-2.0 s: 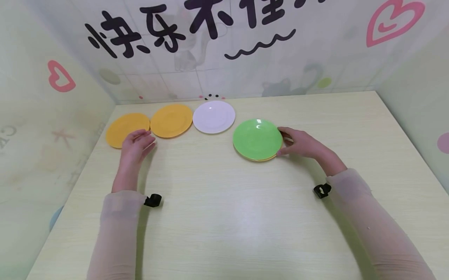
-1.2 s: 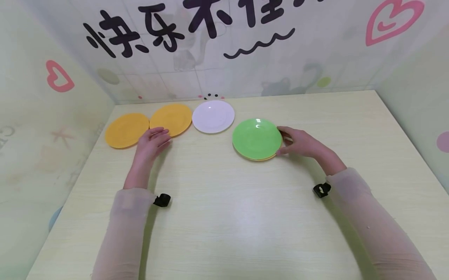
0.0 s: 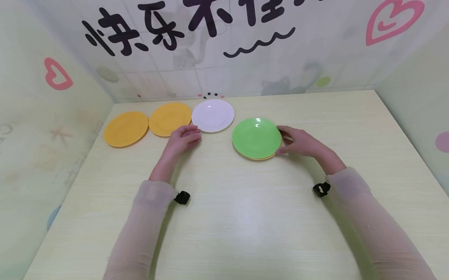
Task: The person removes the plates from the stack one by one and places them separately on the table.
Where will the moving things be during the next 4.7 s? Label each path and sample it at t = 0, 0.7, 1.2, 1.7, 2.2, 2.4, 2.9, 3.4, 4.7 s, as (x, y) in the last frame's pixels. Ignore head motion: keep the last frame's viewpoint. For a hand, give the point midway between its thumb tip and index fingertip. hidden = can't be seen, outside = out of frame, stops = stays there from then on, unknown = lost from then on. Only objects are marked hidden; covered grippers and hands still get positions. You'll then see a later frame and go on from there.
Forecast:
green plate: (257, 138) (257, 138) (257, 138) (257, 138) (257, 138) (257, 139) (256, 138) (244, 133) (147, 148)
left hand: (192, 130) (208, 133) (217, 134) (224, 136) (228, 136) (229, 137) (229, 136) (217, 129) (120, 146)

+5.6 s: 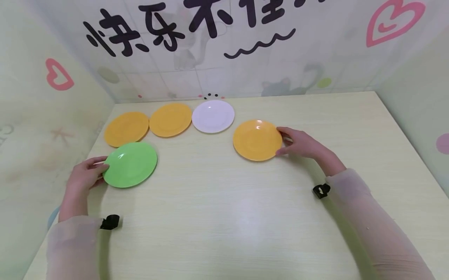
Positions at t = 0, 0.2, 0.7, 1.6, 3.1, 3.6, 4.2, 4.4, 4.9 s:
orange plate: (257, 140) (257, 140) (257, 140) (257, 140) (257, 140) (257, 140) (256, 140) (254, 140) (242, 138)
left hand: (106, 160) (102, 163) (97, 163) (139, 134) (219, 136) (228, 140) (228, 141) (226, 138) (213, 134)

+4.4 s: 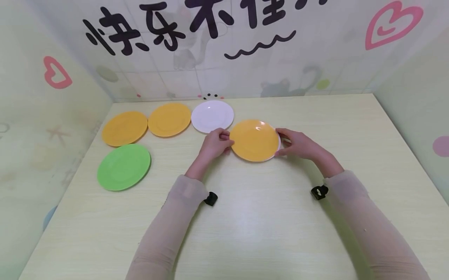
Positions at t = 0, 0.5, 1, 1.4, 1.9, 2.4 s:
orange plate: (254, 141) (241, 139) (209, 146) (189, 154) (175, 158) (176, 158)
left hand: (226, 139) (212, 134) (181, 137) (163, 144) (150, 149) (143, 145)

